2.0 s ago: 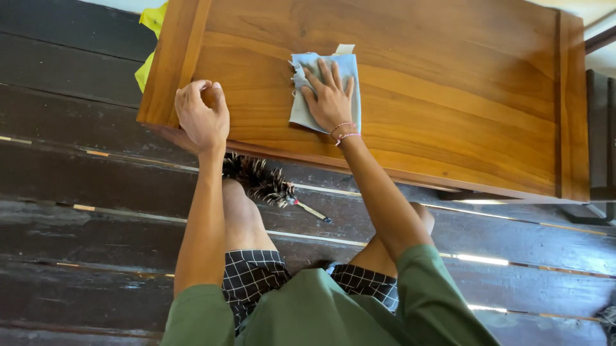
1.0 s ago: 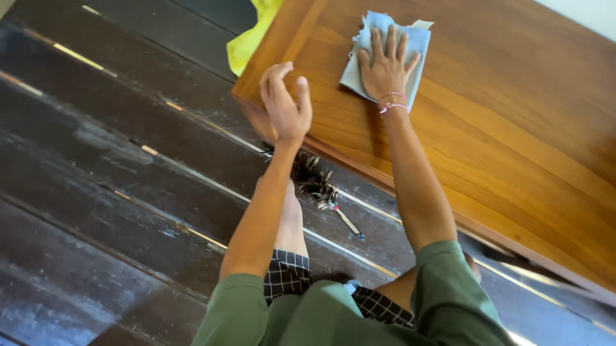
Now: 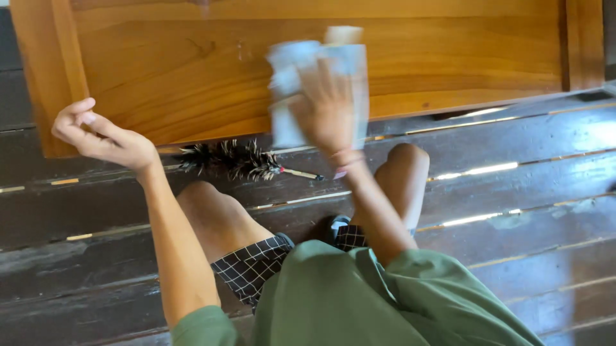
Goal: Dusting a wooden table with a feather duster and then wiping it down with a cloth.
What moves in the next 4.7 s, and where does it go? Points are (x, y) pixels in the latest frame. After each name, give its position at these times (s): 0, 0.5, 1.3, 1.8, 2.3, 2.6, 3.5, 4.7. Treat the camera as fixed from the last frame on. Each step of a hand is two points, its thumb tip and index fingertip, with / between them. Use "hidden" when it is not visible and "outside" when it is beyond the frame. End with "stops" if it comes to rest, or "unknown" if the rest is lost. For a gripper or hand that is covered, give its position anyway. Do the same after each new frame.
light blue cloth: (319, 92) (398, 89) (476, 32) (403, 86) (521, 61) (529, 90) (543, 83) (342, 115)
left hand: (84, 116)/(91, 105) (129, 95)/(133, 96) (254, 84)/(248, 72) (249, 85)/(245, 71) (250, 85)/(246, 73) (249, 85)/(247, 73) (247, 83)/(241, 71) (254, 84)/(245, 70)
right hand: (290, 101)/(296, 71) (373, 87)/(388, 61) (445, 18)/outside (374, 85)/(395, 53) (509, 38)/(528, 22) (513, 85)/(537, 72) (553, 85)/(568, 99) (313, 121)/(345, 102)

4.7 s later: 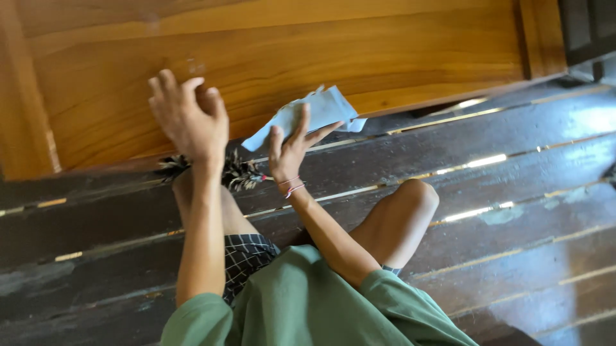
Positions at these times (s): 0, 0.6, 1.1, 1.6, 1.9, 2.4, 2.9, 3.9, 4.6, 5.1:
light blue cloth: (303, 117) (183, 149) outside (115, 184) (124, 175) (292, 136) (222, 184) (163, 204) (173, 160) (166, 156)
feather duster: (237, 174) (237, 174) (237, 174) (237, 174) (237, 174) (237, 174) (237, 174) (217, 157) (212, 152) (212, 152)
left hand: (213, 93)/(201, 80) (123, 140)/(122, 117) (139, 260)/(131, 257) (126, 280)/(117, 280) (119, 273)/(113, 272) (178, 203)/(172, 195) (235, 191)/(221, 179) (178, 205)/(164, 196) (180, 157)/(178, 155) (216, 155)/(219, 156)
right hand: (275, 125)/(304, 104) (210, 153)/(190, 146) (85, 187)/(51, 187) (153, 175)/(145, 170) (184, 164)/(162, 168) (311, 142)/(299, 129) (257, 201)/(253, 195) (252, 185)/(255, 193) (265, 198)/(262, 197) (264, 209)/(261, 206)

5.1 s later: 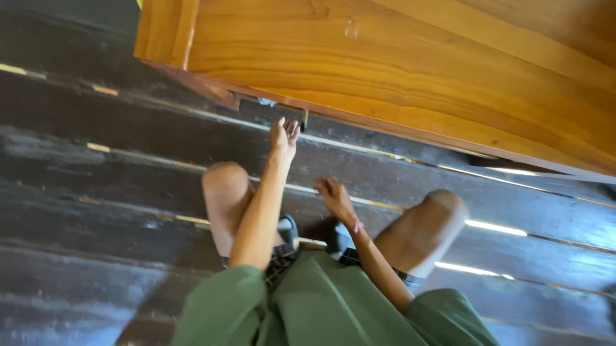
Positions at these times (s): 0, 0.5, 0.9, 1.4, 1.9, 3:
left hand: (282, 116)/(282, 118) (268, 199)/(273, 197) outside/(307, 317) outside outside outside
right hand: (320, 184)/(316, 181) (406, 178)/(395, 168) outside outside unknown

